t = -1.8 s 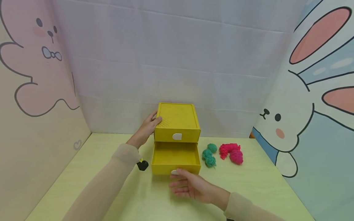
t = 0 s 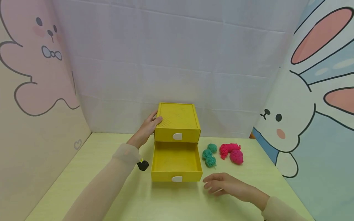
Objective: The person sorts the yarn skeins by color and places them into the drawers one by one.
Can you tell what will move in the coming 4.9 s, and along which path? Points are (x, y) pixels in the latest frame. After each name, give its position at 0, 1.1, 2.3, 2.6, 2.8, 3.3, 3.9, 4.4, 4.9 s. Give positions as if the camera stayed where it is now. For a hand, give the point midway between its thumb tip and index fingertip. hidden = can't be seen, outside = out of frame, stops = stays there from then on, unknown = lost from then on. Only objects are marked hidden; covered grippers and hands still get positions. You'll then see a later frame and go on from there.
teal yarn skein: (209, 158) (209, 158) (209, 162) (208, 155) (207, 151) (187, 153) (170, 158) (165, 162) (165, 163)
right hand: (205, 182) (208, 156) (208, 161) (207, 155) (206, 151) (188, 153) (170, 157) (165, 161) (167, 159)

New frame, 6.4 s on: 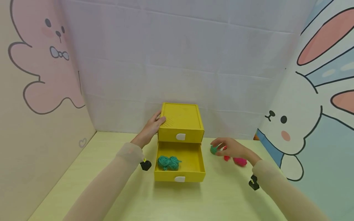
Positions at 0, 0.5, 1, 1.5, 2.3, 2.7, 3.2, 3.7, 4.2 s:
small teal yarn ball: (214, 150) (214, 150) (214, 150) (212, 154) (211, 155) (209, 152) (197, 155) (188, 160) (186, 164)
right hand: (212, 150) (212, 147) (211, 148) (209, 155) (207, 156) (205, 154) (193, 157) (184, 162) (181, 165)

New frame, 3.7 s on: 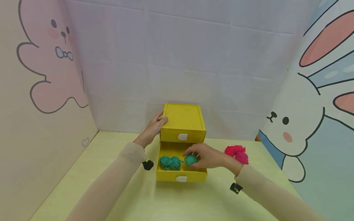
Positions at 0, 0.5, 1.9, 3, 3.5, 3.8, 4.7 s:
right hand: (186, 162) (184, 165) (201, 157) (199, 192) (185, 187) (181, 181) (178, 171)

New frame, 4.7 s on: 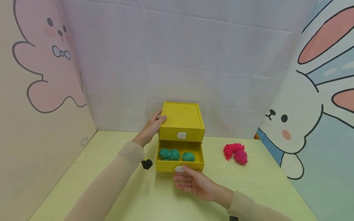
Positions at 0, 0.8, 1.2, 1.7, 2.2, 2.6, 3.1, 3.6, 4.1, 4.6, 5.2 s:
yellow middle drawer: (180, 159) (180, 152) (179, 149) stops
right hand: (177, 170) (177, 157) (177, 151) (177, 149) (177, 148) (178, 150) (182, 158) (179, 161) stops

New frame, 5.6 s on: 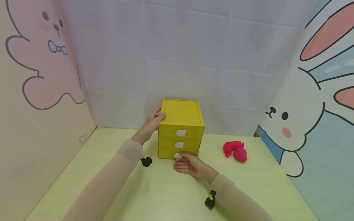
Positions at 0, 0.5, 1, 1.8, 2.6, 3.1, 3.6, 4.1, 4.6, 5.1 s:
yellow bottom drawer: (178, 155) (178, 156) (178, 157) (178, 161) (178, 165) (178, 167) (178, 169) stops
right hand: (176, 158) (177, 159) (177, 163) (177, 169) (176, 177) (176, 181) (176, 185) (176, 187) (175, 189) (178, 191)

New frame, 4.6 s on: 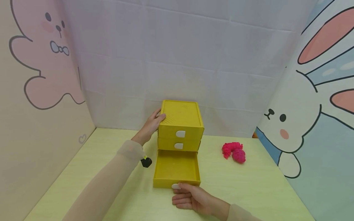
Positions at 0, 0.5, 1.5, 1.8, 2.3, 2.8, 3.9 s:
magenta yarn ball: (239, 156) (239, 156) (239, 156) (239, 156) (238, 156) (239, 156) (231, 161)
right hand: (175, 189) (177, 190) (220, 167) (230, 159) (238, 152) (237, 155) (230, 160)

